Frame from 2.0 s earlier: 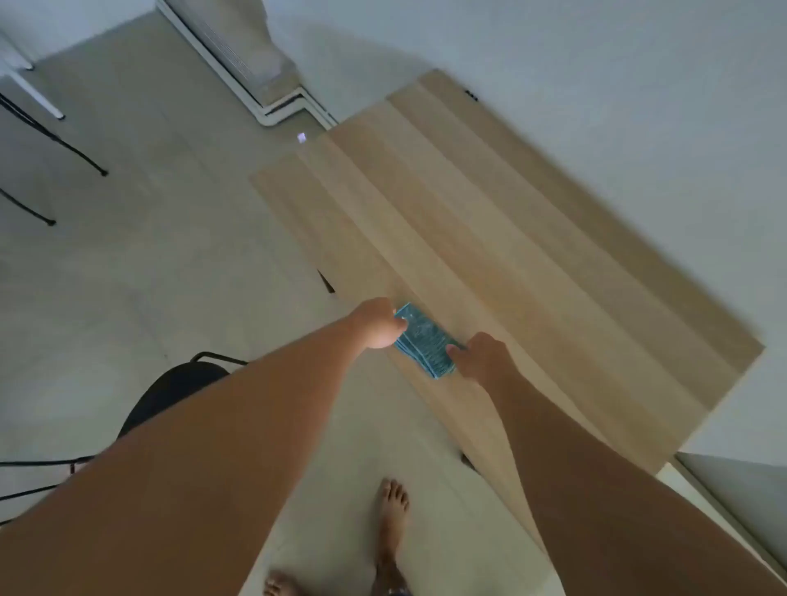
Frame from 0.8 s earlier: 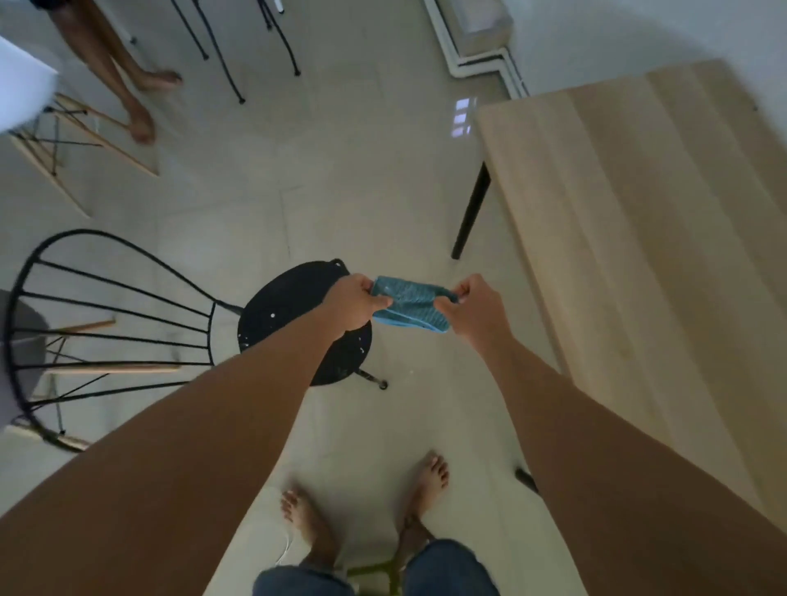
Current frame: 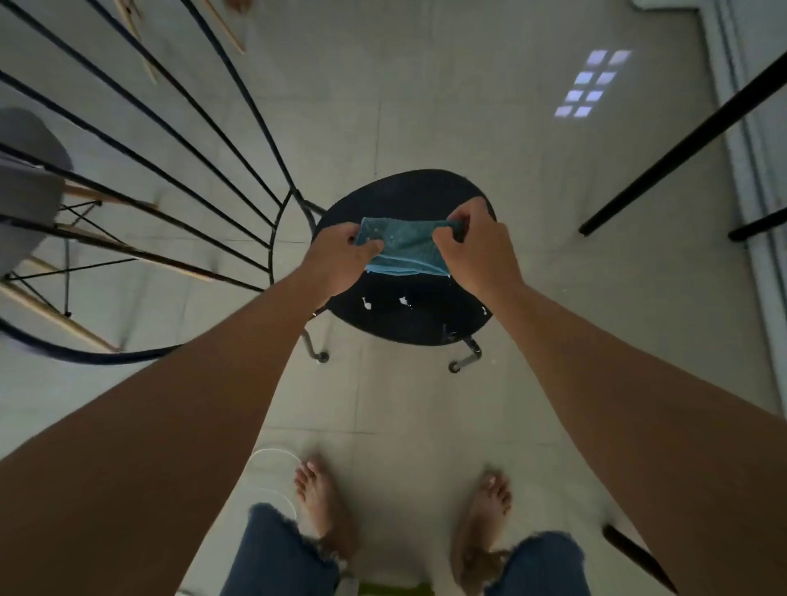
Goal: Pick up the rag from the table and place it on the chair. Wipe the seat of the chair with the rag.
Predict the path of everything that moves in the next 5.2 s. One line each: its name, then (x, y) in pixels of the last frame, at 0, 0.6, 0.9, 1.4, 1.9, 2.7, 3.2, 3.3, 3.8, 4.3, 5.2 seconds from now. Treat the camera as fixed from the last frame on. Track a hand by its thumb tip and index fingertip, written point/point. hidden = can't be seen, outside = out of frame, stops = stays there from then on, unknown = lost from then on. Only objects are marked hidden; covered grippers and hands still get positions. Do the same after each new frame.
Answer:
teal cloth rag: (406, 247) (409, 217) (409, 237) (396, 312) (406, 315) (391, 305) (340, 285) (345, 303) (365, 277) (444, 251) (401, 225)
left hand: (381, 241)/(375, 240) (382, 208)/(381, 210) (378, 228)/(380, 229) (369, 305)/(362, 304) (349, 317)/(332, 282) (343, 316)/(317, 282) (343, 315)/(312, 280) (343, 314)/(314, 279) (338, 309)/(313, 274) (382, 313)/(360, 271) (380, 311)/(362, 271)
right hand: (447, 229)/(457, 223) (438, 207)/(444, 201) (445, 230)/(447, 223) (427, 299)/(435, 295) (380, 330)/(372, 300) (395, 319)/(380, 293) (336, 297)/(326, 272) (348, 315)/(334, 291) (358, 291)/(353, 260) (431, 265)/(442, 233) (395, 239)/(395, 209)

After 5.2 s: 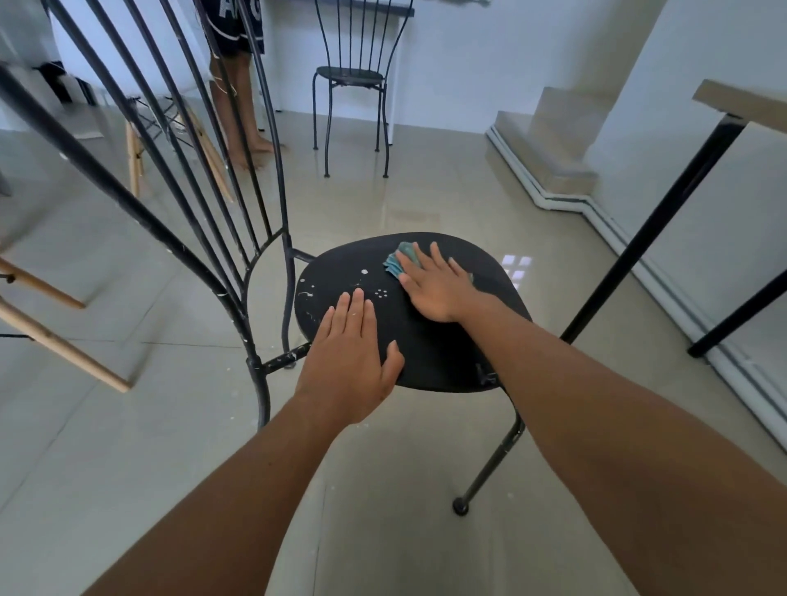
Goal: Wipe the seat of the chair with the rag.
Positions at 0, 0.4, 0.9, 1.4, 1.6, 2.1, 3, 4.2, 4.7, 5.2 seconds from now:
teal cloth rag: (408, 263) (442, 300) (414, 305) (470, 322) (426, 347) (460, 311) (405, 264) (418, 266) (360, 251) (368, 259)
left hand: (393, 339)/(366, 299) (392, 340)/(366, 300) (391, 339)/(364, 300) (393, 338)/(366, 299) (390, 335)/(367, 298) (388, 336)/(367, 299) (386, 339)/(362, 300) (389, 331)/(363, 296) (353, 332)/(295, 299) (356, 337)/(290, 306)
right hand: (404, 273)/(400, 249) (446, 321)/(436, 287) (421, 323)/(405, 292) (477, 344)/(470, 307) (432, 369)/(425, 326) (465, 331)/(460, 297) (409, 277)/(407, 252) (427, 292)/(418, 265) (364, 270)/(356, 248) (382, 278)/(370, 255)

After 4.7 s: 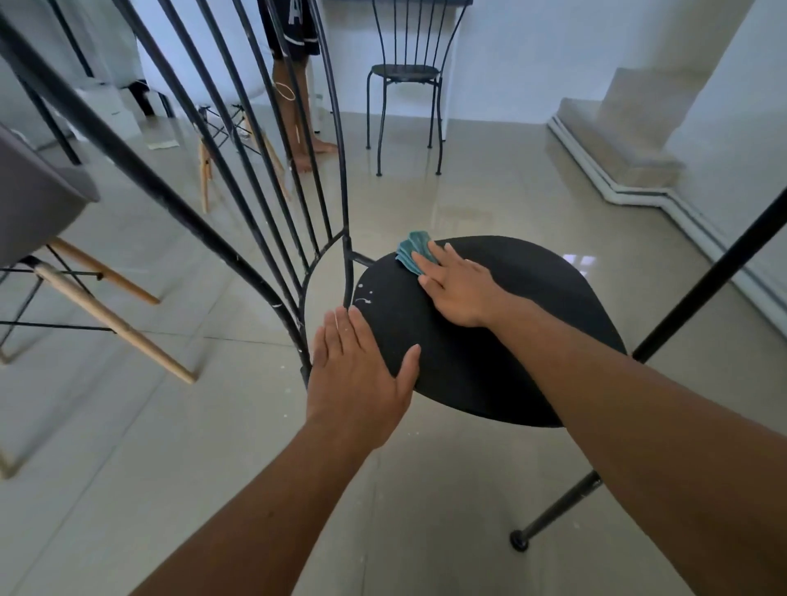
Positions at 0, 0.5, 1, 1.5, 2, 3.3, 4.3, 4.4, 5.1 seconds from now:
teal cloth rag: (418, 254) (427, 262) (427, 286) (437, 321) (425, 350) (541, 301) (587, 347) (585, 343) (611, 391)
left hand: (413, 344)/(351, 306) (416, 349)/(346, 312) (422, 355)/(350, 316) (446, 370)/(354, 319) (458, 407)/(367, 309) (434, 340)/(406, 299) (550, 439)/(550, 353) (554, 429)/(564, 357) (566, 412)/(576, 347)
right hand: (422, 275)/(414, 251) (442, 283)/(429, 259) (461, 302)/(426, 285) (485, 326)/(434, 320) (474, 355)/(422, 351) (556, 325)/(545, 298) (603, 385)/(590, 343) (603, 379)/(589, 341) (599, 407)/(639, 367)

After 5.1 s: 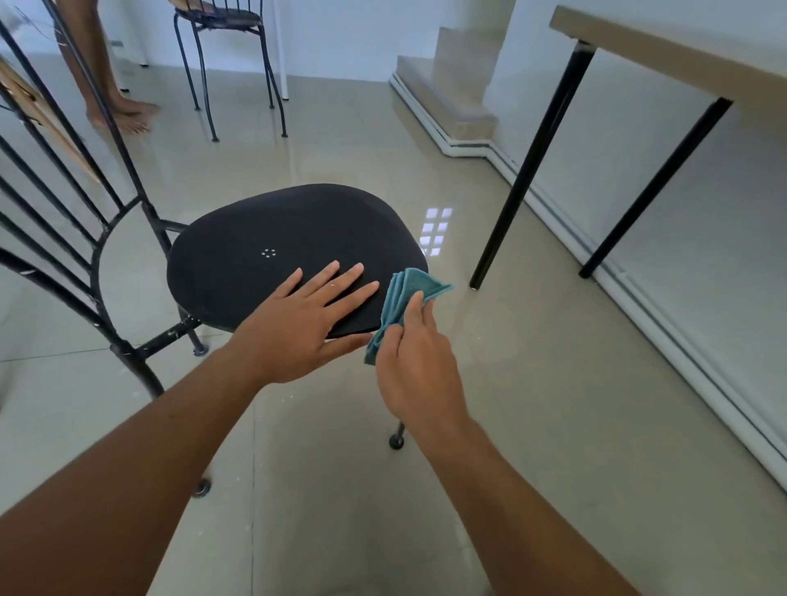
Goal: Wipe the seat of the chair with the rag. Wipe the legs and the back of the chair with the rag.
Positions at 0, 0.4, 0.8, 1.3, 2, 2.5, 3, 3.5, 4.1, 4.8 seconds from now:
teal cloth rag: (403, 307) (403, 315) (411, 333) (405, 390) (400, 406) (426, 285) (330, 274) (274, 294) (256, 300) (182, 307)
left hand: (369, 332)/(374, 277) (368, 322)/(374, 274) (367, 316)/(373, 275) (368, 315)/(373, 275) (366, 314)/(372, 274) (360, 293)/(360, 250) (319, 268)/(316, 269) (237, 270)/(222, 228) (278, 331)/(274, 277) (169, 343)/(161, 276)
right hand: (393, 322)/(423, 283) (400, 325)/(424, 298) (420, 342)/(431, 351) (415, 399)/(424, 408) (405, 421)/(404, 421) (443, 287)/(435, 284) (345, 274)/(342, 272) (329, 257)/(320, 246) (309, 257)/(302, 248) (273, 272)/(284, 245)

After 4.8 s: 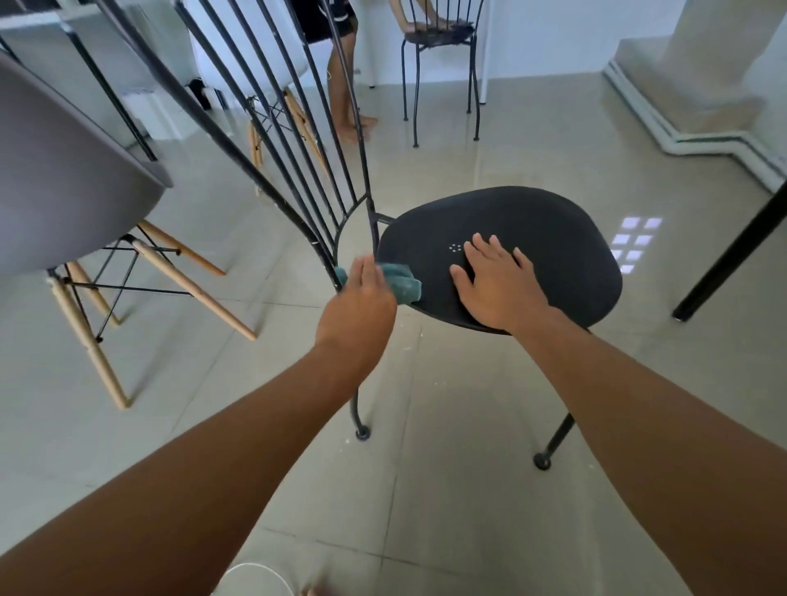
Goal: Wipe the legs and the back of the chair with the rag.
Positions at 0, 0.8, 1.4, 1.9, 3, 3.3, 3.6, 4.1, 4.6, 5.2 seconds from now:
teal cloth rag: (386, 283) (386, 291) (383, 300) (351, 369) (358, 359) (362, 378) (361, 415) (358, 379) (358, 397) (365, 431)
left hand: (373, 308)/(377, 256) (402, 327)/(378, 287) (381, 344)/(380, 287) (332, 362)/(340, 369) (351, 354)/(351, 337) (353, 374)/(356, 370) (357, 415)/(356, 408) (358, 375)/(360, 357) (358, 396)/(356, 384) (367, 430)/(364, 420)

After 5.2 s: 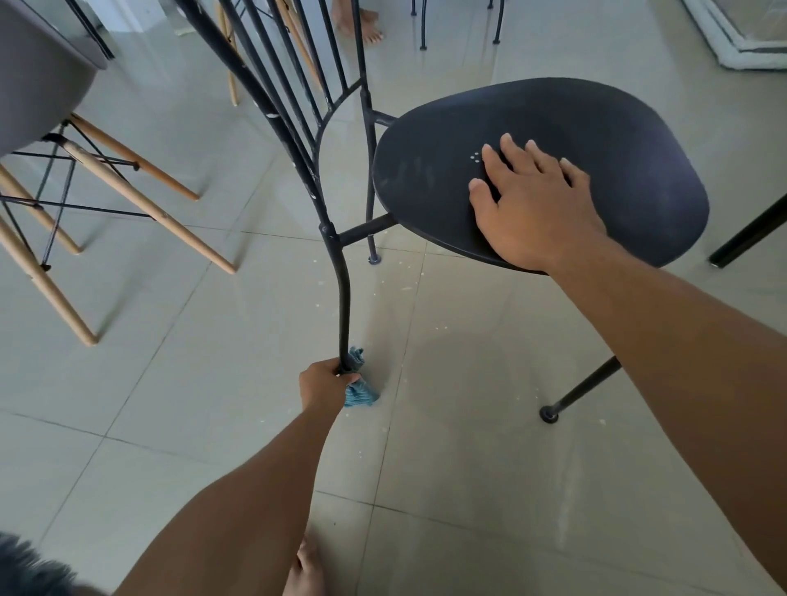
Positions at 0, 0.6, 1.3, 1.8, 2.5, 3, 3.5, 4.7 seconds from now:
teal cloth rag: (357, 380) (346, 281) (307, 195) (260, 102) hidden hidden hidden outside
left hand: (359, 379)/(356, 368) (345, 283)/(346, 262) (290, 172)/(256, 141) (257, 96)/(232, 46) unknown
right hand: (481, 178)/(491, 142) (483, 175)/(492, 143) (477, 177)/(487, 144) (402, 220)/(400, 163) (405, 224)/(402, 155) (405, 232)/(403, 161) (408, 232)/(406, 165) (411, 236)/(409, 166)

